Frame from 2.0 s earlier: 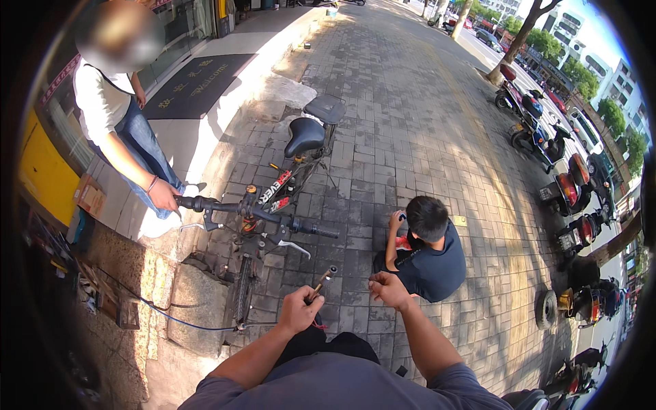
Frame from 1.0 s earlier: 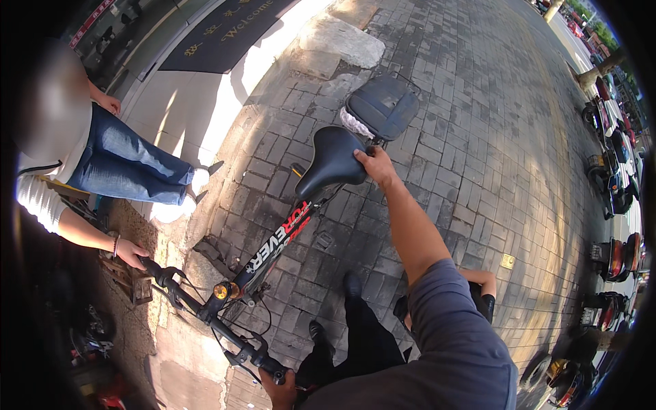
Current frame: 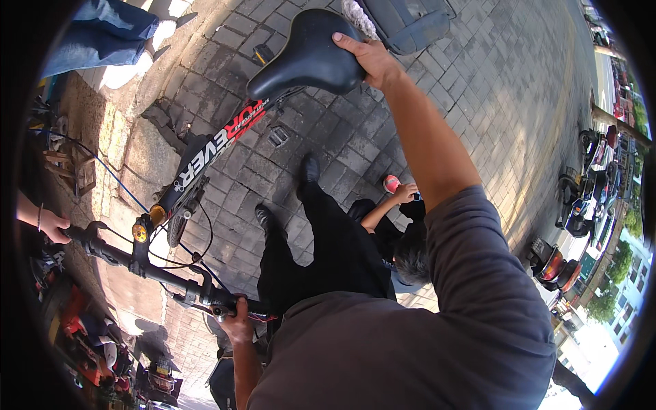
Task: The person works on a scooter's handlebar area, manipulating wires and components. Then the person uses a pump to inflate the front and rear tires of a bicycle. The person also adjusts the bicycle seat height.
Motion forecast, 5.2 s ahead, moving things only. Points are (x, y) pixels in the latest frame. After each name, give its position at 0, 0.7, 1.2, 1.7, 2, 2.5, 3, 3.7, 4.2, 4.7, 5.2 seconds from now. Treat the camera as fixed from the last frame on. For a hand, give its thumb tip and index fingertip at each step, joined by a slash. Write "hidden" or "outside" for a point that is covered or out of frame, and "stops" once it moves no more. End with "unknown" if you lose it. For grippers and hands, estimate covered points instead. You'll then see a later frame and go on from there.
black Forever bicycle: (217, 143) (213, 170) (219, 163) (223, 162) (246, 162) (305, 149) (322, 182) (289, 217) (281, 222) (252, 213) (222, 215)
metal inflator nozzle on blue air hose: (242, 312) (231, 310) (227, 290) (225, 277) (236, 271) (218, 195) (220, 137) (184, 30) (182, 27) (150, 15) (115, 86)
left hand: (242, 299)/(229, 292) (231, 298)/(225, 296) (236, 277)/(226, 276) (239, 272)/(227, 273) (243, 269)/(227, 266) (220, 210)/(207, 196) (203, 177)/(196, 151) (166, 96)/(186, 71) (184, 79)/(178, 50) (160, 54)/(156, 32) (129, 46)/(130, 42)
right hand: (334, 36)/(342, 47) (334, 92)/(338, 98) (345, 82)/(348, 89) (361, 87)/(357, 92) (404, 127)/(392, 126) (435, 190)/(422, 186) (420, 267)/(411, 256) (323, 301)/(322, 288) (322, 294)/(319, 279) (299, 289)/(299, 274) (285, 279)/(281, 262)

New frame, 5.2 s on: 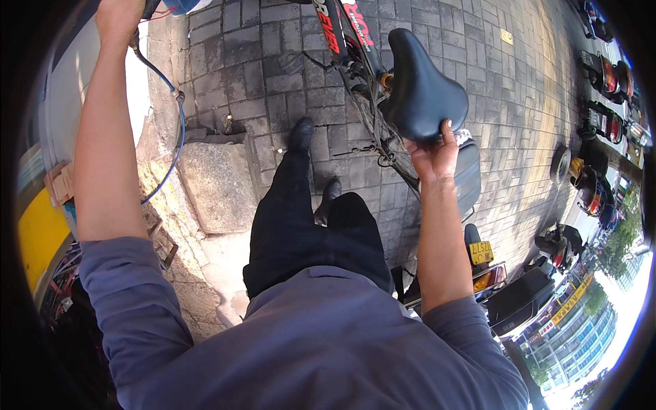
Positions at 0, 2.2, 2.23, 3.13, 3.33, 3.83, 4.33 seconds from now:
black Forever bicycle: (354, 43) (409, 184) (409, 184) (397, 176) (398, 177) (391, 172) (391, 168)
metal inflator nozzle on blue air hose: (133, 36) (390, 183) (390, 182) (390, 165) (394, 167) (384, 171) (382, 171)
left hand: outside (388, 196)/(383, 187) (390, 195)/(385, 185) (387, 171)/(383, 169) (386, 174)/(384, 173) stops
right hand: (449, 119)/(429, 114) (411, 200)/(427, 191) (411, 199)/(427, 190) (402, 193)/(416, 184) (405, 193)/(420, 185) (404, 202)/(426, 194) (404, 202)/(421, 196)

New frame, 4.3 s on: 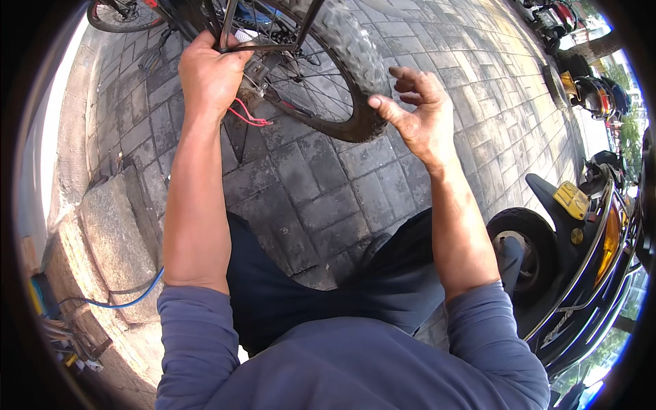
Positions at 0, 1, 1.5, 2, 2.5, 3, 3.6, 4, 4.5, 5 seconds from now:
black Forever bicycle: (266, 31) (280, 36) (290, 37) (271, 17) stops
metal inflator nozzle on blue air hose: (228, 23) (249, 31) (253, 39) (321, 131) (332, 145) (332, 139) (331, 141) (329, 142) (335, 139) (344, 137)
left hand: (249, 47)/(240, 45) (262, 50)/(252, 49) (264, 56)/(248, 44) (336, 149)/(327, 162) (346, 163)/(340, 176) (342, 155)/(339, 175) (343, 157)/(339, 172) (342, 156)/(338, 172) (344, 157)/(340, 174) (349, 155)/(343, 172)
right hand: (371, 121)/(400, 82) (361, 69)/(382, 39) (365, 101)/(361, 100) (348, 109)/(350, 112) (352, 114)/(347, 107) (353, 114)/(351, 109) (352, 106)/(345, 102) (353, 123)/(340, 102) (355, 109)/(342, 99) (353, 103)/(346, 103)

